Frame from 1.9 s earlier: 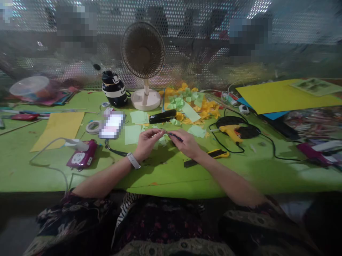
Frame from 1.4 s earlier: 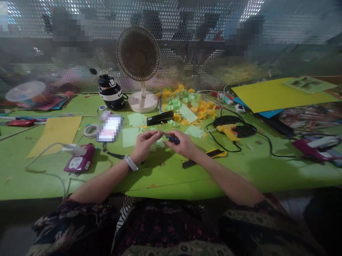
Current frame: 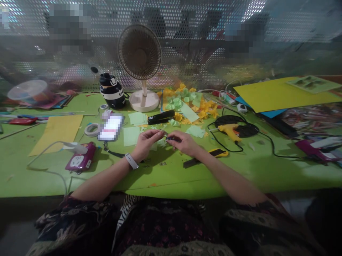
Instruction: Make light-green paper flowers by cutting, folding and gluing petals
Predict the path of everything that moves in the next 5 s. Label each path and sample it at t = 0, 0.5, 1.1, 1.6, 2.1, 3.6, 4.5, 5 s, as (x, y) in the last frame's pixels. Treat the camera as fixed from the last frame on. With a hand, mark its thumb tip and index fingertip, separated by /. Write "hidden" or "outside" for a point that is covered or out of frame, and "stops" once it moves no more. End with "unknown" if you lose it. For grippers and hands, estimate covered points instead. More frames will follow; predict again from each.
blue pen: (174, 139) (174, 138) (174, 137) (174, 139) (170, 136) (168, 135) (178, 140) (175, 142)
left hand: (162, 134)/(161, 132) (162, 134)/(160, 132) (161, 134)/(159, 133) (161, 133)/(159, 133) (160, 133)/(161, 130) (159, 130)/(157, 130) (168, 139)/(166, 137) (168, 141)/(167, 138)
right hand: (166, 141)/(166, 140) (168, 137)/(165, 137) (168, 137)/(166, 137) (166, 140)/(167, 136) (169, 136)/(167, 139) (169, 135)/(168, 136) (169, 140)/(167, 135) (169, 142)/(165, 139)

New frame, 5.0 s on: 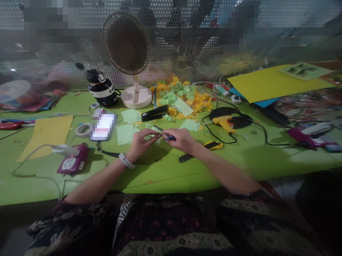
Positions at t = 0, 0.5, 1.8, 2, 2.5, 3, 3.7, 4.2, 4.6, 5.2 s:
light-green paper flower: (161, 134) (156, 131) (160, 113) (163, 114) (166, 116) (167, 117) (161, 114) stops
blue pen: (170, 137) (177, 126) (191, 129) stops
yellow hot glue gun: (223, 122) (223, 122) (223, 122) (223, 122) (224, 121) (231, 110) (180, 113) (177, 119) stops
left hand: (162, 137)/(161, 134) (158, 131)/(156, 132) (158, 115)/(157, 114) (160, 117)/(161, 114) (166, 117)/(167, 118) (167, 118)/(165, 120) (162, 116)/(157, 114) stops
right hand: (164, 138)/(160, 135) (172, 127)/(169, 127) (198, 120)/(197, 120) (213, 119)/(214, 116) (220, 127)/(228, 120) (226, 116)/(236, 105) (172, 120)/(176, 108) (171, 125)/(175, 111) stops

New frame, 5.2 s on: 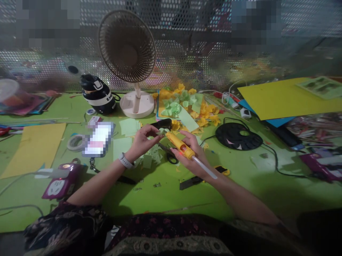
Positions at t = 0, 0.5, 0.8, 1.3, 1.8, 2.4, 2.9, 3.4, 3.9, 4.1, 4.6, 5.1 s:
light-green paper flower: (163, 132) (163, 132) (163, 132) (163, 132) (162, 131) (164, 130) (156, 133) (152, 136) (151, 133) (151, 133) (150, 135) (157, 140)
yellow hot glue gun: (180, 145) (180, 145) (180, 145) (181, 145) (182, 145) (225, 141) (230, 142) (231, 148) stops
left hand: (163, 136)/(158, 134) (164, 136)/(158, 135) (163, 136)/(158, 135) (164, 136)/(158, 135) (163, 133)/(157, 133) (164, 133)/(158, 133) (155, 136)/(150, 135) (151, 140)/(147, 138) (147, 139)/(143, 133) (148, 139)/(142, 133) (149, 139)/(143, 134) (156, 146)/(156, 144)
right hand: (173, 150)/(178, 131) (172, 150)/(178, 132) (172, 150)/(178, 132) (172, 150)/(178, 131) (174, 150)/(179, 129) (217, 144)/(233, 129) (224, 141)/(226, 135) (172, 143)/(169, 143) (171, 143)/(168, 143) (170, 144)/(167, 143) (172, 142)/(171, 144) (168, 141)/(167, 143)

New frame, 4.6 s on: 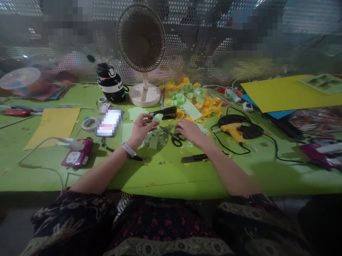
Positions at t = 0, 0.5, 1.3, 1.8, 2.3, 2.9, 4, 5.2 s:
light-green paper flower: (158, 118) (164, 123) (167, 125) (168, 126) (167, 127) (166, 128) (167, 128) (170, 128)
left hand: (157, 122)/(151, 117) (163, 128)/(163, 127) (165, 130)/(167, 130) (166, 131)/(168, 131) (167, 132)/(168, 132) (167, 131)/(159, 128) (167, 133)/(161, 131) (166, 133)/(161, 131)
right hand: (177, 128)/(176, 131) (174, 125)/(173, 126) (169, 129)/(168, 126) (170, 129)/(168, 128) (170, 129)/(169, 130) (169, 129)/(170, 133) (170, 130)/(170, 132) (171, 132)/(173, 125)

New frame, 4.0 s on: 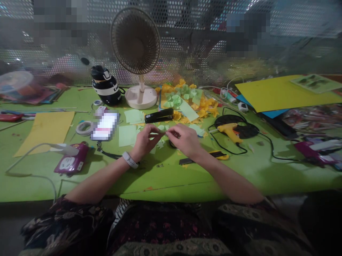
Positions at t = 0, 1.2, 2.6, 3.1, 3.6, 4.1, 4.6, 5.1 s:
right hand: (167, 132)/(167, 134) (168, 134)/(170, 127) (168, 132)/(170, 118) (169, 130)/(170, 119) (168, 132)/(170, 128) stops

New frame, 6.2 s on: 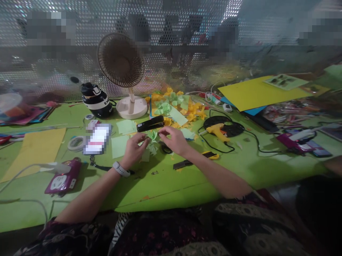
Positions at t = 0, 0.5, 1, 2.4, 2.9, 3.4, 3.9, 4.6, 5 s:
light-green paper square: (127, 127) (127, 127) (127, 127) (127, 127) (128, 127) (131, 123) (154, 145) (156, 148) (156, 147)
left hand: (150, 138)/(149, 140) (150, 138)/(149, 138) (148, 137)/(148, 137) (134, 132)/(128, 126) (135, 133)/(133, 127) (128, 118)/(131, 125) (150, 135)/(153, 139) (159, 148)/(160, 144) (159, 148)/(160, 145)
right hand: (159, 134)/(158, 135) (165, 131)/(164, 132) (180, 100)/(180, 102) (172, 137)/(172, 137) (172, 138)/(172, 139) (170, 137)/(169, 135) (163, 146)/(155, 148) (161, 142)/(164, 145) (161, 144)/(165, 147)

